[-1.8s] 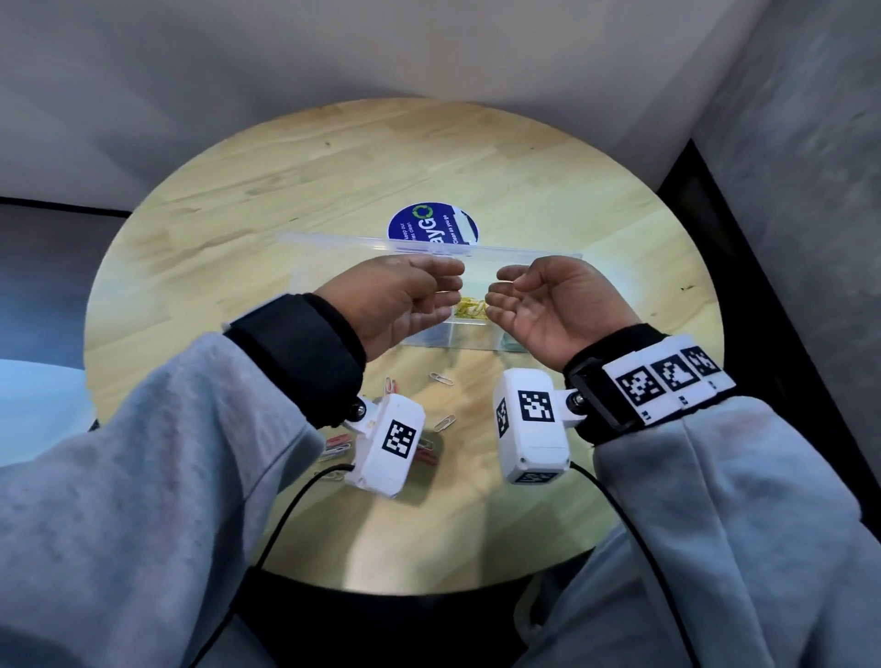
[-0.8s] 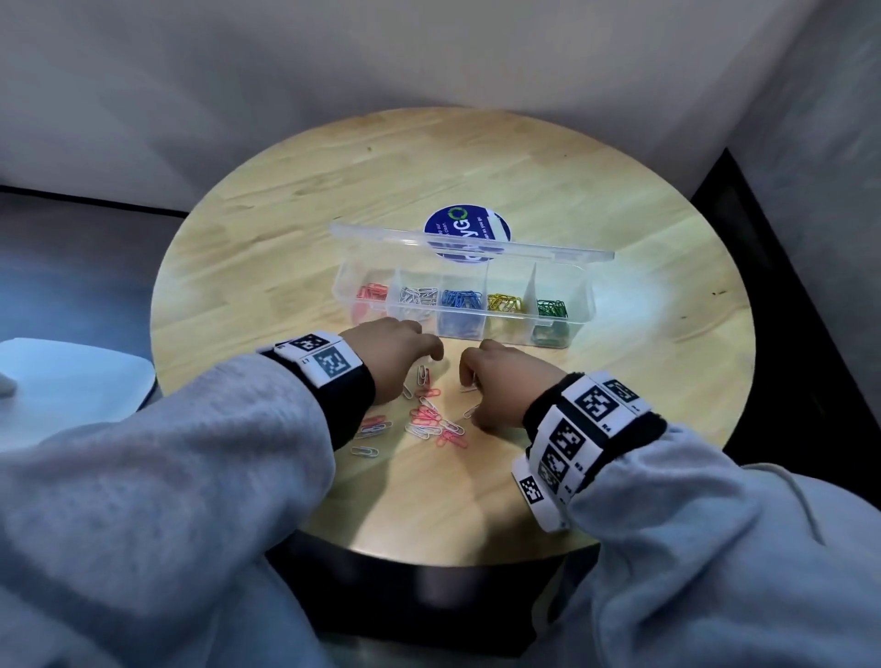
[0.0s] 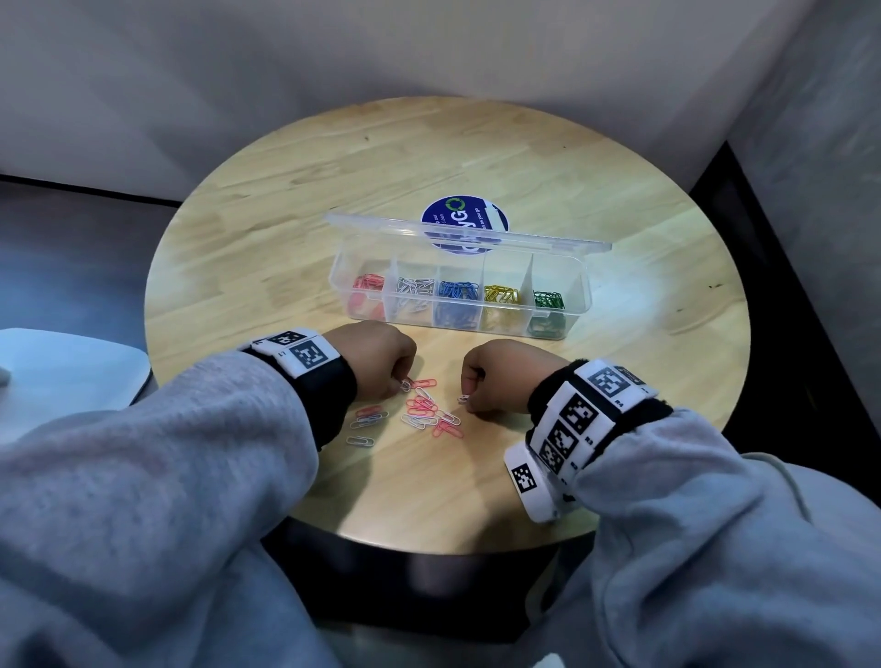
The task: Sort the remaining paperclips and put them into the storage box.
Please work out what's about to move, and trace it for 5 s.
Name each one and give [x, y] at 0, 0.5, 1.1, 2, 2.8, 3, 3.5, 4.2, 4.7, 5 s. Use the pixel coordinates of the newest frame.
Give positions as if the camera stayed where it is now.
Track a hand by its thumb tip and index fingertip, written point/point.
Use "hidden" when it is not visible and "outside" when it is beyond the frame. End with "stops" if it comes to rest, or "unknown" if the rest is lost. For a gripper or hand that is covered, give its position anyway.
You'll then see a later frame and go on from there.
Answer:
bunch of white paperclips: [406, 386] [404, 389] [388, 387] [359, 384] [322, 411] hidden hidden hidden hidden [360, 423]
bunch of white paperclips: [464, 399] [462, 399] hidden hidden hidden [403, 418] hidden hidden [383, 418] [415, 423]
left hand: [398, 382]/[401, 377] [405, 389]/[402, 372] [398, 391]/[401, 379] [373, 386]/[369, 368] [357, 385]/[371, 395] [366, 389]/[366, 394] [358, 427]/[372, 413] [367, 420]/[379, 410] [373, 421]/[370, 420] [376, 416]/[373, 418]
right hand: [474, 400]/[470, 398] [473, 401]/[468, 395] [474, 404]/[474, 412] [459, 425]/[467, 421] [456, 421]/[448, 411] [450, 408]/[426, 412] [429, 424]/[425, 421] [418, 429]/[425, 427] [434, 411]/[446, 404] [441, 402]/[423, 393]

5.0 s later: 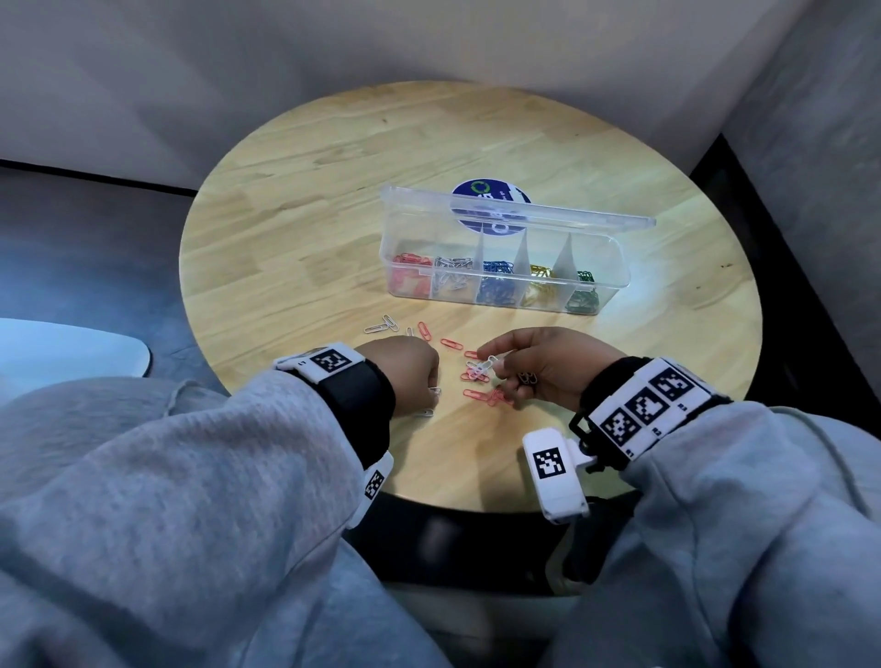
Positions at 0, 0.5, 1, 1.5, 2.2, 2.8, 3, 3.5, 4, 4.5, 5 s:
bunch of white paperclips: [434, 390] [383, 295] hidden hidden hidden [368, 295] [376, 301] [395, 314] [411, 326] [388, 309] hidden
bunch of white paperclips: [523, 377] [527, 384] [484, 363] [498, 363] [539, 367] [534, 363] hidden hidden hidden [521, 351] [521, 330]
left hand: [435, 387]/[430, 390] [398, 272]/[400, 279] [386, 283]/[382, 284] [365, 326]/[390, 311] [387, 337]/[383, 335] [385, 284]/[388, 283] [396, 308]/[397, 299] [397, 334]/[395, 331] [414, 319]/[407, 316] [406, 297]/[433, 295] [397, 331]/[400, 330]
right hand: [499, 372]/[485, 362] [494, 369]/[493, 368] [473, 390]/[472, 382] [492, 367]/[505, 364] [517, 351]/[503, 346] [496, 343]/[501, 355] [491, 366]/[498, 367] [484, 369]/[488, 374] [479, 370]/[481, 372] [482, 348]/[492, 345] [512, 317]/[500, 310]

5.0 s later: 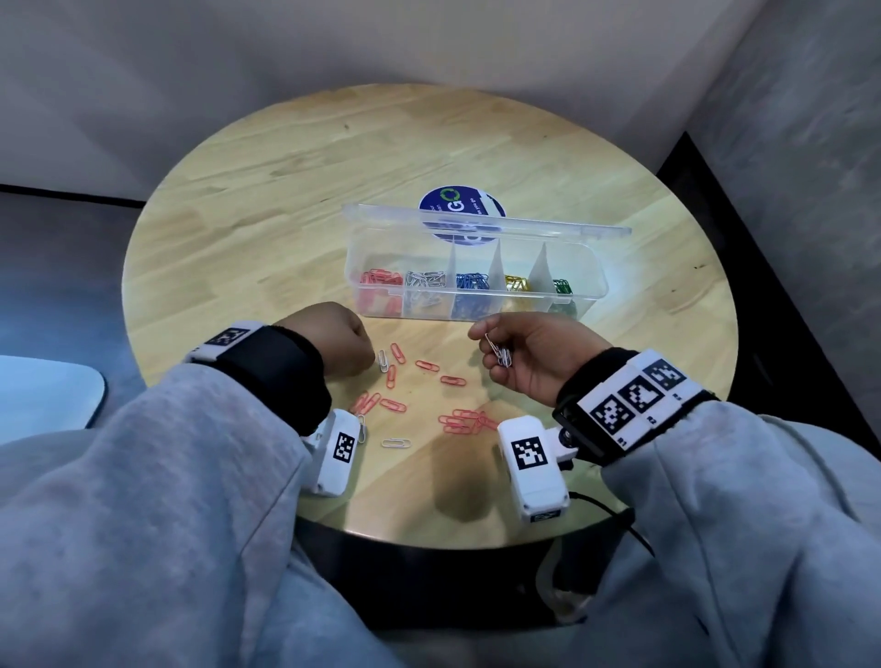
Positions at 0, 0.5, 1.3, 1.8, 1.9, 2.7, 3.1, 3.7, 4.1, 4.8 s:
bunch of white paperclips: hidden hidden [286, 306] [298, 313] [304, 316] [350, 302] [400, 264] [427, 283] stops
bunch of white paperclips: [500, 353] [463, 374] [407, 406] [422, 391] [426, 387] [453, 359] [463, 267] [431, 284] stops
left hand: [368, 357]/[371, 355] [370, 382]/[372, 378] [288, 297]/[283, 289] [321, 292]/[328, 293] [326, 292]/[331, 295] [358, 275]/[373, 276] [388, 261]/[411, 245] [409, 249]/[421, 237] [366, 344]/[361, 348] [335, 447]/[320, 434]
right hand: [489, 337]/[476, 332] [419, 425]/[418, 418] [411, 410]/[401, 397] [373, 426]/[359, 419] [377, 428]/[357, 426] [427, 348]/[424, 334] [466, 259]/[450, 243] [464, 252]/[436, 243] [490, 330]/[481, 327] [485, 427]/[493, 420]

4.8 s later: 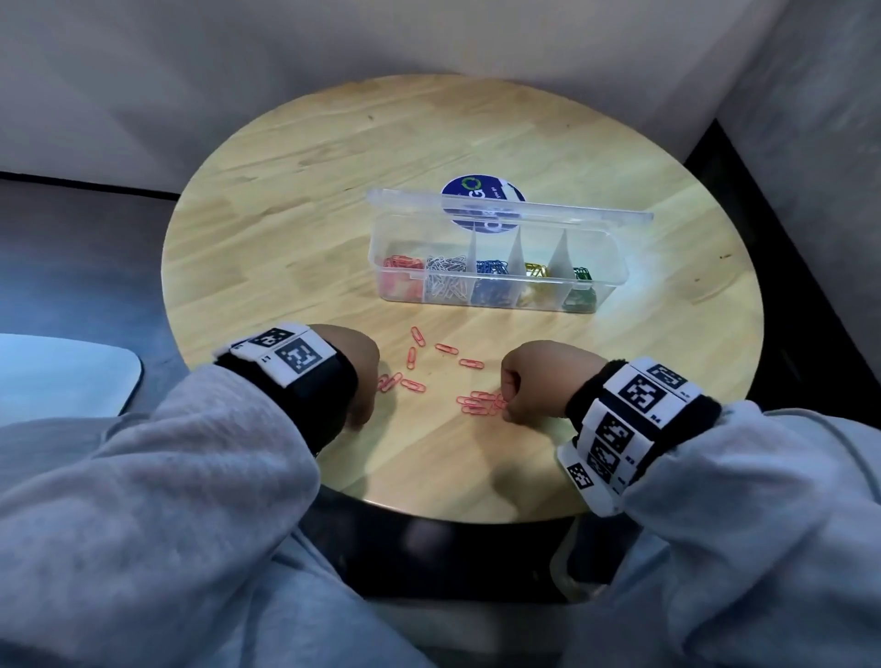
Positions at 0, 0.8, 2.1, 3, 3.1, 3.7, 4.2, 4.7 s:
bunch of red paperclips: [402, 377] [371, 336] [394, 326] [426, 347] [430, 349] [399, 354] [420, 338] [418, 333]
bunch of red paperclips: [483, 404] [488, 406] [521, 340] [478, 403] [472, 411] [474, 415] [523, 339] [510, 400]
left hand: [357, 423]/[343, 409] [375, 324]/[391, 318] [403, 311]/[410, 307] [418, 363]/[426, 358] [428, 352]/[435, 352] [421, 353]/[439, 336] [417, 337]/[444, 327] [426, 396]/[418, 381]
right hand: [503, 408]/[510, 402] [490, 411]/[494, 400] [519, 351]/[524, 342] [478, 415]/[471, 390] [467, 421]/[459, 393] [476, 417]/[478, 413] [521, 345]/[513, 350] [509, 399]/[517, 389]

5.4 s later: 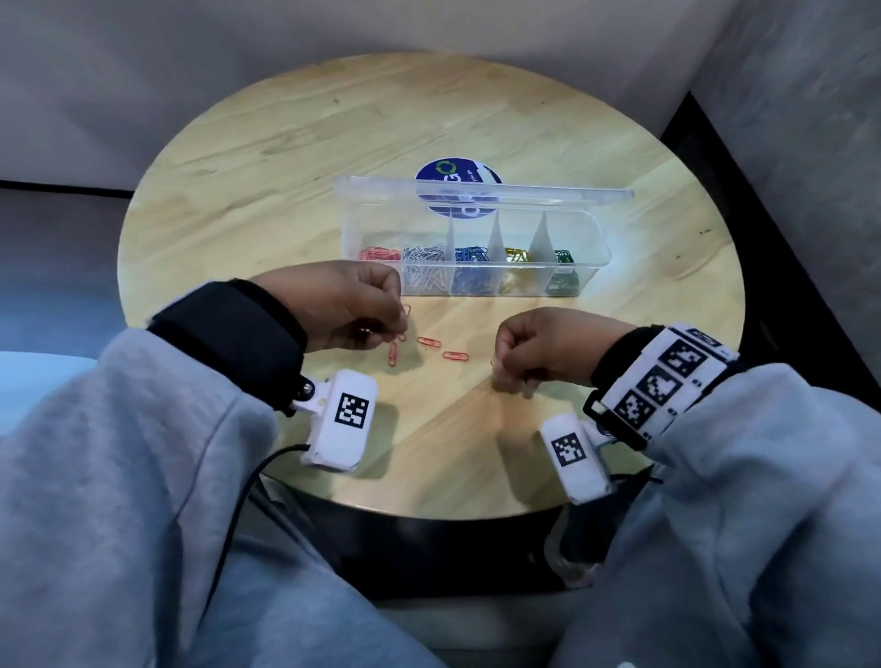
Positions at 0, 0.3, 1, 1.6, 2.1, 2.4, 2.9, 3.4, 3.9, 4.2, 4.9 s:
bunch of red paperclips: [392, 322] [367, 300] [394, 338] [398, 344] [400, 355] [396, 358] [397, 359] [396, 366] [360, 329] [359, 311] [354, 266]
bunch of red paperclips: [513, 357] [521, 340] [478, 345] [445, 348] [443, 348] [429, 358] [426, 348] [439, 360] [457, 343] [488, 346] [420, 246]
left hand: [404, 332]/[390, 306] [389, 288]/[406, 280] [387, 339]/[393, 335] [400, 364]/[396, 328] [399, 366]/[387, 352] [388, 374]/[386, 347] [391, 369]/[389, 352] [389, 376]/[378, 365] [373, 321]/[397, 315] [391, 375]/[369, 371] [353, 278]/[336, 279]
right hand: [502, 369]/[505, 362] [508, 326]/[500, 325] [472, 357]/[476, 347] [441, 360]/[462, 346] [447, 355]/[461, 353] [429, 358]/[440, 347] [429, 342]/[429, 343] [443, 364]/[447, 365] [459, 356]/[455, 349] [471, 329]/[458, 331] [424, 246]/[407, 236]

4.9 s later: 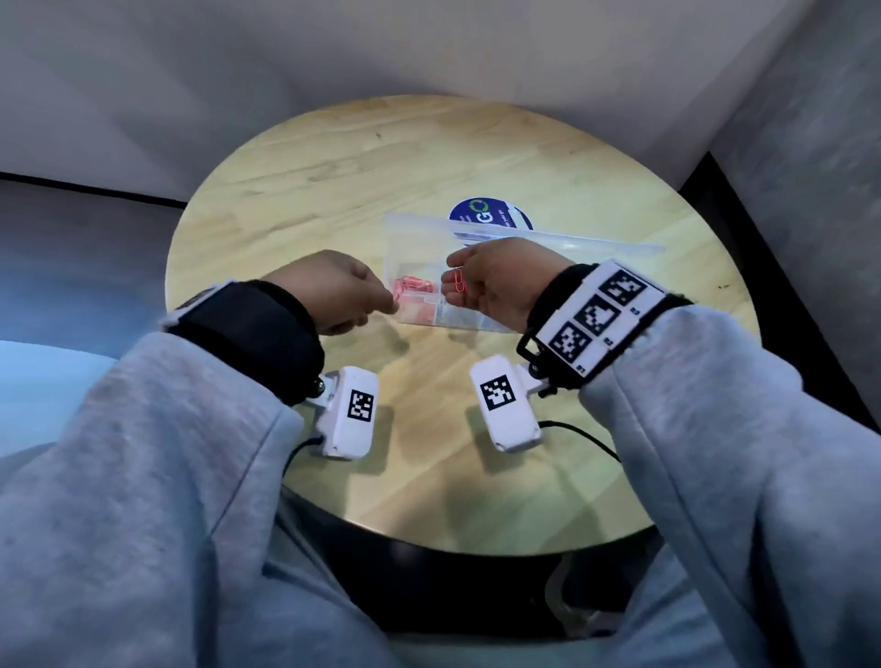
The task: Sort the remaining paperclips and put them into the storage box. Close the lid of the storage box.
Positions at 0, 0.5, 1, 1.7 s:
clear plastic storage box lid: [523, 234] [523, 234] [526, 237] [508, 271]
bunch of red paperclips: [396, 296] [376, 276] [420, 290] [420, 290]
bunch of red paperclips: [458, 282] [421, 291] stops
left hand: [396, 308]/[382, 309] [405, 252]/[397, 254] [419, 216]/[394, 212] [421, 298]/[439, 267]
right hand: [465, 284]/[451, 274] [445, 281]/[426, 262] [527, 246]/[511, 242] [573, 322]/[565, 263]

